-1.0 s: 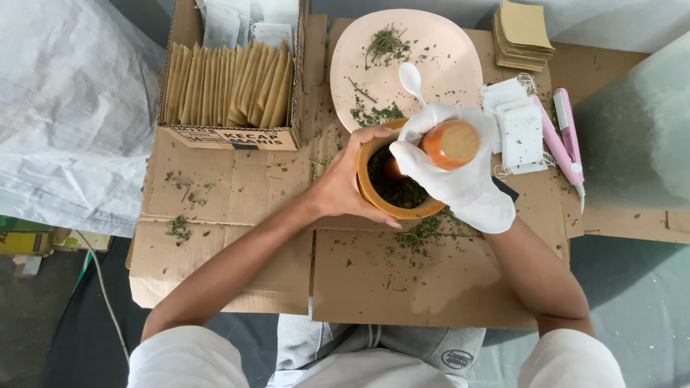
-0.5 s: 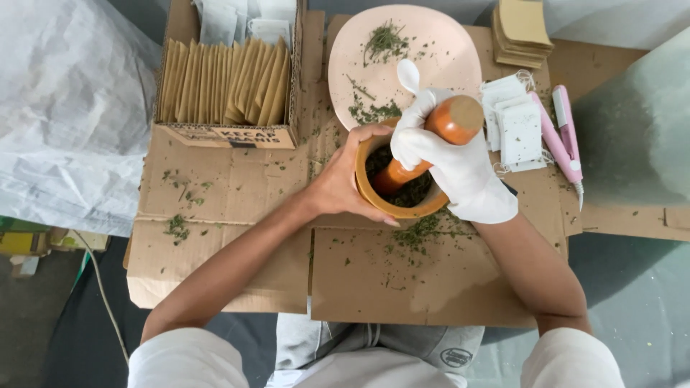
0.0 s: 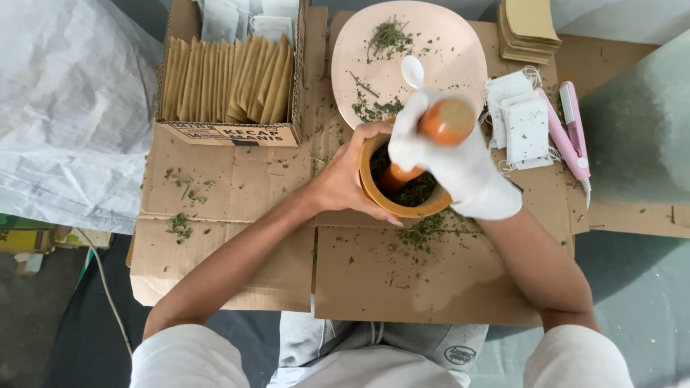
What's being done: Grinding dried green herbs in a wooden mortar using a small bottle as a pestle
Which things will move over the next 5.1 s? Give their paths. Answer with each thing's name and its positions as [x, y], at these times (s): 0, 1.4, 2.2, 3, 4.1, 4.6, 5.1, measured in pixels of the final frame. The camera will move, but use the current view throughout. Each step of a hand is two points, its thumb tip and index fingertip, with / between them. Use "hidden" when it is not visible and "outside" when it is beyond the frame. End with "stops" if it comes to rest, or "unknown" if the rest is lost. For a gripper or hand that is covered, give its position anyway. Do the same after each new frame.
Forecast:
orange-brown wooden pestle: [427, 143] [449, 137] [444, 153] [435, 145] [455, 155] [441, 173] [470, 152]
right hand: [397, 143]/[406, 133] [417, 130]/[421, 127] [402, 148]/[414, 137] [393, 152]/[414, 155] [441, 153]/[447, 147] [422, 163]/[434, 154] [461, 127]/[467, 125]

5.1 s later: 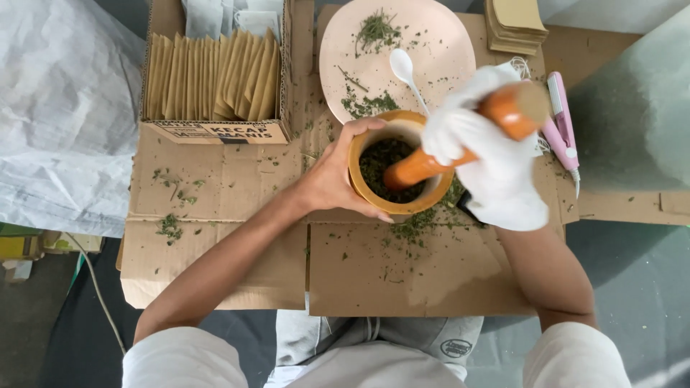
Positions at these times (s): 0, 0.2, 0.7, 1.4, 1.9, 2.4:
orange-brown wooden pestle: [459, 142] [452, 162] [448, 176] [431, 163] [430, 169] [440, 144]
right hand: [449, 117]/[456, 115] [426, 157]/[439, 156] [431, 160]/[441, 159] [411, 143]/[426, 140] [410, 138]/[430, 132] [409, 133]/[411, 142]

